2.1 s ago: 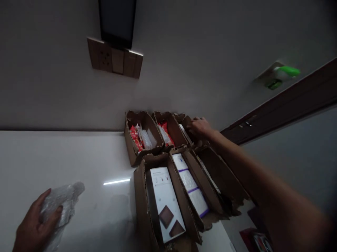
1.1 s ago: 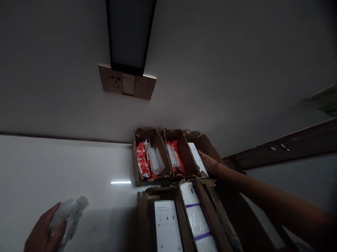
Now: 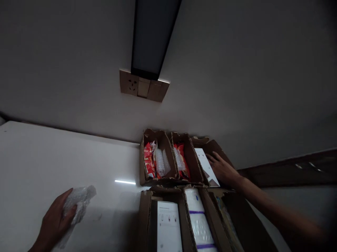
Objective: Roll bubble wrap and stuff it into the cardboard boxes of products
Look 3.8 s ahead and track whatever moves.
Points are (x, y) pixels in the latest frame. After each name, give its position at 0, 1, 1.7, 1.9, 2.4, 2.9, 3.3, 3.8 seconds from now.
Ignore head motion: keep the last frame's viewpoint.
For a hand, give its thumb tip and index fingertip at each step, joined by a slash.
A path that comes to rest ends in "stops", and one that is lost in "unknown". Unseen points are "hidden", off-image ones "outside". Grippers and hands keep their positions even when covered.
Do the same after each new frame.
long bubble wrap strip: (78, 203) (33, 233) (18, 140) (18, 140) (18, 140) (18, 140) (18, 140) hidden
curled bubble wrap piece: hidden (175, 166) (122, 144) (122, 144) (122, 144) (122, 144) (122, 144) (103, 141)
small bubble wrap piece: (162, 162) (162, 162) (155, 161) (58, 131) stops
folded bubble wrap piece: (179, 160) (179, 160) (179, 160) (179, 158) (182, 151) (173, 134) (95, 140) (95, 140)
left hand: (73, 204)/(71, 192) (79, 194)/(80, 188) (87, 192)/(89, 186) (80, 193)/(84, 188) (85, 196)/(87, 191) (83, 198)/(86, 195) (59, 183)/(51, 175) unknown
right hand: (208, 167)/(201, 163) (189, 173)/(184, 167) (146, 156)/(150, 152) (152, 148)/(154, 147) (175, 144)/(176, 147) (173, 133)/(174, 132) (124, 151)/(128, 149) (97, 150)/(104, 144)

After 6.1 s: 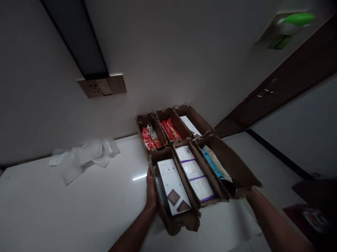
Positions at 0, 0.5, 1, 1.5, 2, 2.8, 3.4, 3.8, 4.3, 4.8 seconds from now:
long bubble wrap strip: (73, 167) (73, 167) (73, 167) (73, 167) (73, 167) (68, 169) (75, 235) (78, 239) (92, 243) outside

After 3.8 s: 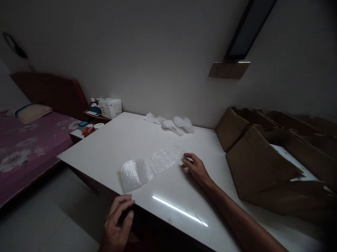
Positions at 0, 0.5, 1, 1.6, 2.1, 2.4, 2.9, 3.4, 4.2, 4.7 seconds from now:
long bubble wrap strip: (150, 167) (162, 175) (171, 189) (176, 183) (175, 187) (174, 185) (170, 186) (171, 190) (178, 209) (171, 209)
left hand: (129, 211)/(134, 202) (150, 201)/(153, 196) (174, 214)/(179, 212) (160, 217)/(167, 200) (159, 199)/(164, 184) (161, 205)/(166, 189) (158, 195)/(162, 185) (163, 194)/(165, 183) (169, 203)/(172, 191) (168, 195)/(166, 195)
right hand: (183, 158)/(182, 155) (186, 158)/(183, 156) (180, 173)/(176, 164) (183, 246)/(169, 219) (189, 208)/(189, 195) (180, 219)/(173, 209) (177, 213)/(172, 200) (178, 212)/(176, 197) (191, 204)/(191, 192) (187, 221)/(182, 225)

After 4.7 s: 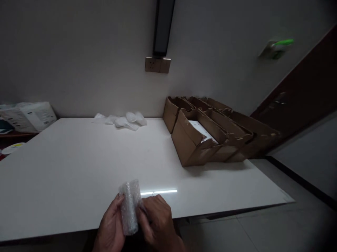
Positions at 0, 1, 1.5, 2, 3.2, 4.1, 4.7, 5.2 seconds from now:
long bubble wrap strip: (131, 206) (142, 195) (203, 180) (232, 198) (162, 151) (155, 122) (149, 134) (149, 133)
cardboard box with white product carton: (196, 139) (196, 139) (196, 139) (193, 139) (136, 143) (136, 150) (139, 149) (139, 149)
left hand: (125, 194)/(125, 195) (146, 199)/(143, 187) (168, 178)/(166, 161) (188, 143)/(193, 142) (113, 160)/(113, 146) (112, 160)/(103, 147) (112, 161)/(106, 150) (112, 161)/(107, 150)
right hand: (143, 209)/(139, 217) (152, 201)/(146, 187) (199, 186)/(200, 179) (230, 201)/(233, 197) (162, 150)/(157, 148) (153, 118)/(153, 114) (141, 128)/(150, 129) (148, 127)/(151, 129)

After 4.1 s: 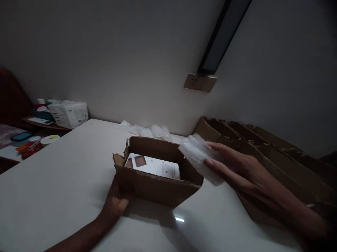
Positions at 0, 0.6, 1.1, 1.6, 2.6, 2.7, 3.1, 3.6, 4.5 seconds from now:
long bubble wrap strip: (201, 158) (187, 167) (188, 166) (186, 168) (182, 169) (183, 168) (185, 170) (109, 159) (109, 159)
cardboard box with white product carton: (157, 174) (160, 174) (160, 173) (161, 173) (159, 173) (160, 173) (159, 173) (159, 173) (83, 163)
left hand: (133, 186)/(126, 165) (134, 188)/(128, 169) (133, 186)/(129, 169) (133, 187)/(129, 169) (133, 187)/(130, 169) (133, 187)/(130, 170) (134, 187)/(130, 170) (132, 184)/(127, 164) (61, 177)/(52, 165)
right hand: (208, 157)/(200, 147) (178, 158)/(190, 162) (189, 160)/(195, 165) (190, 167)/(191, 169) (189, 171)/(185, 172) (188, 173)/(182, 168) (188, 174)/(184, 173) (194, 197)/(191, 182) (110, 212)/(112, 178)

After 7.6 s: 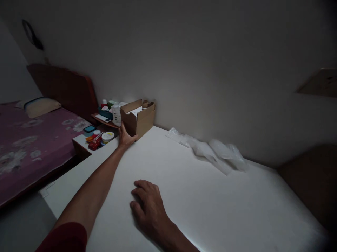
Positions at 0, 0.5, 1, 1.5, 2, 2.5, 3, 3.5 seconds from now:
curled bubble wrap piece: (237, 157) (237, 157) (237, 157) (237, 157) (237, 157) (237, 157) (237, 157) (273, 163)
cardboard box with red and white snack packets: (313, 185) (313, 185) (313, 185) (317, 187) (252, 220) (212, 208) (171, 164) (175, 166)
left hand: (136, 136)/(123, 121) (137, 134)/(124, 121) (149, 159)/(136, 141) outside/(226, 232) outside/(208, 229) outside/(216, 233) (185, 195)/(172, 173) (187, 196)/(174, 174)
right hand: (137, 203)/(132, 196) (136, 203)/(131, 196) (167, 204)/(164, 196) outside unknown

